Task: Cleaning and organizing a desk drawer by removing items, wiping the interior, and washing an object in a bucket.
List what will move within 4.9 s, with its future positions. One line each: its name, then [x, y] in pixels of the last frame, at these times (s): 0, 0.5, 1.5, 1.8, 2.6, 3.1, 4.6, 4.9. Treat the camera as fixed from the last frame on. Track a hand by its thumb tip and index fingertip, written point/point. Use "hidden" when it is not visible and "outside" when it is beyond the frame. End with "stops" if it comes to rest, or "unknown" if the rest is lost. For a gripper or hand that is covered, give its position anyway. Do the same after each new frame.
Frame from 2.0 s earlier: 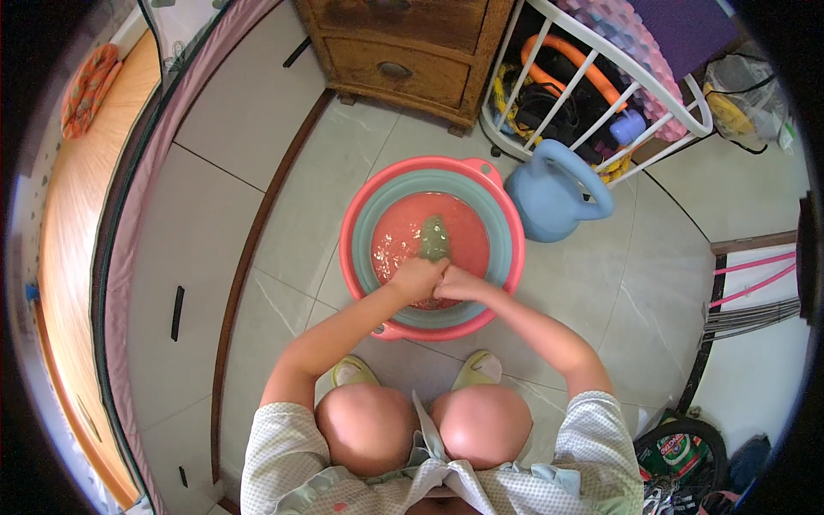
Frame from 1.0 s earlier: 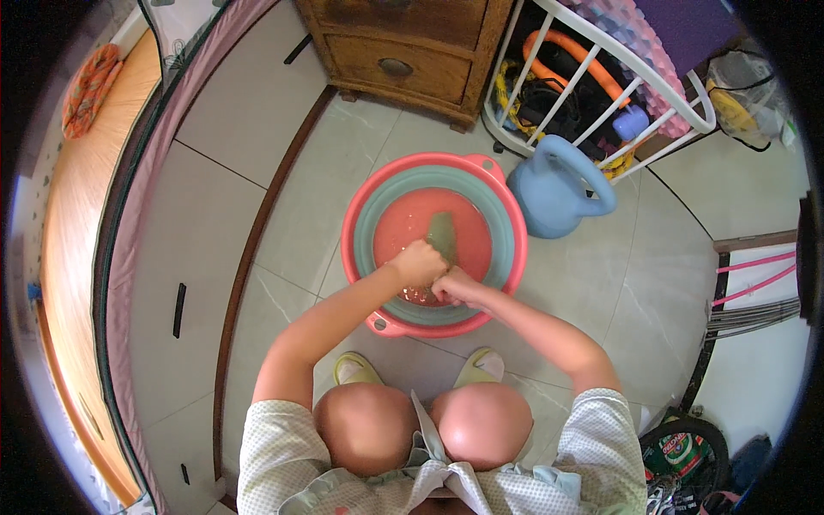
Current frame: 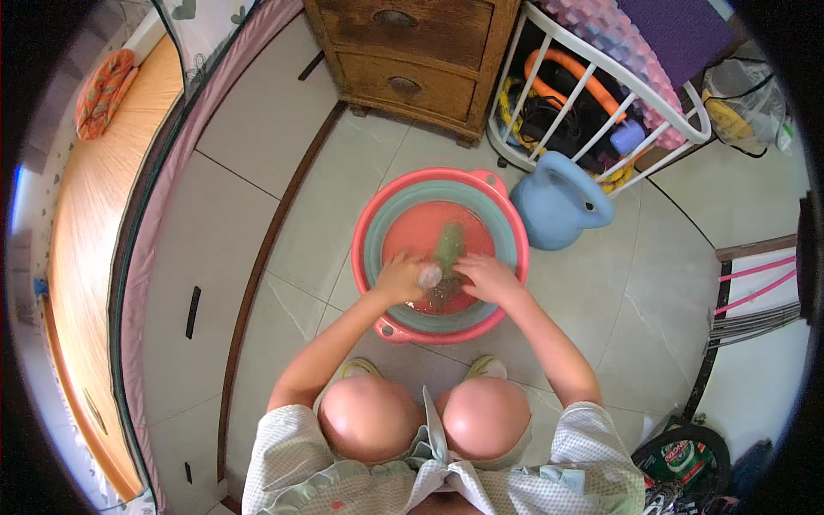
pale green and pink cleaning cloth: [429, 276] [438, 230] hidden hidden hidden hidden hidden hidden
left hand: [418, 290]/[433, 261] [453, 252]/[450, 228] unknown
right hand: [465, 285]/[454, 266] [468, 257]/[467, 249] unknown

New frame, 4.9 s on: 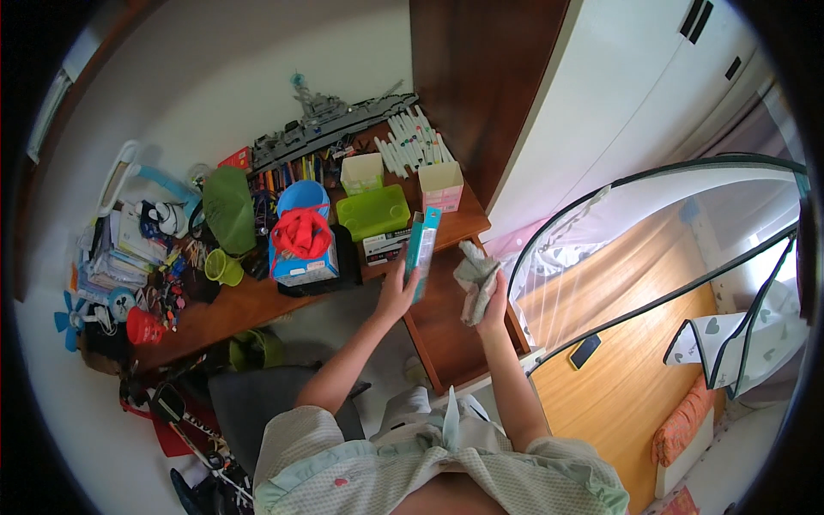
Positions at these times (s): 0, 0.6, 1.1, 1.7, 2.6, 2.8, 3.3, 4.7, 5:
pale green and pink cleaning cloth: [476, 279] [511, 276] [519, 314] [506, 335] [493, 290] [452, 360] [467, 335] [456, 286] [438, 319]
flat teal and white box: [421, 252] [500, 327] [504, 353] [496, 348] [481, 369] [417, 343] [458, 367] [461, 373] [436, 374]
left hand: [419, 272]/[413, 250] [484, 323]/[487, 295] [493, 369]/[481, 328] [471, 360]/[464, 341] [484, 363]/[474, 329] [426, 351]/[440, 312] [475, 360]/[450, 327] [459, 356]/[454, 324] [430, 352]/[437, 326]
right hand: [500, 271]/[482, 262] [507, 286]/[506, 249] [513, 315]/[520, 270] [529, 290]/[500, 289] [476, 337]/[467, 312] [449, 397]/[438, 366] [478, 329]/[452, 318] [458, 333]/[444, 298] [445, 353]/[432, 324]

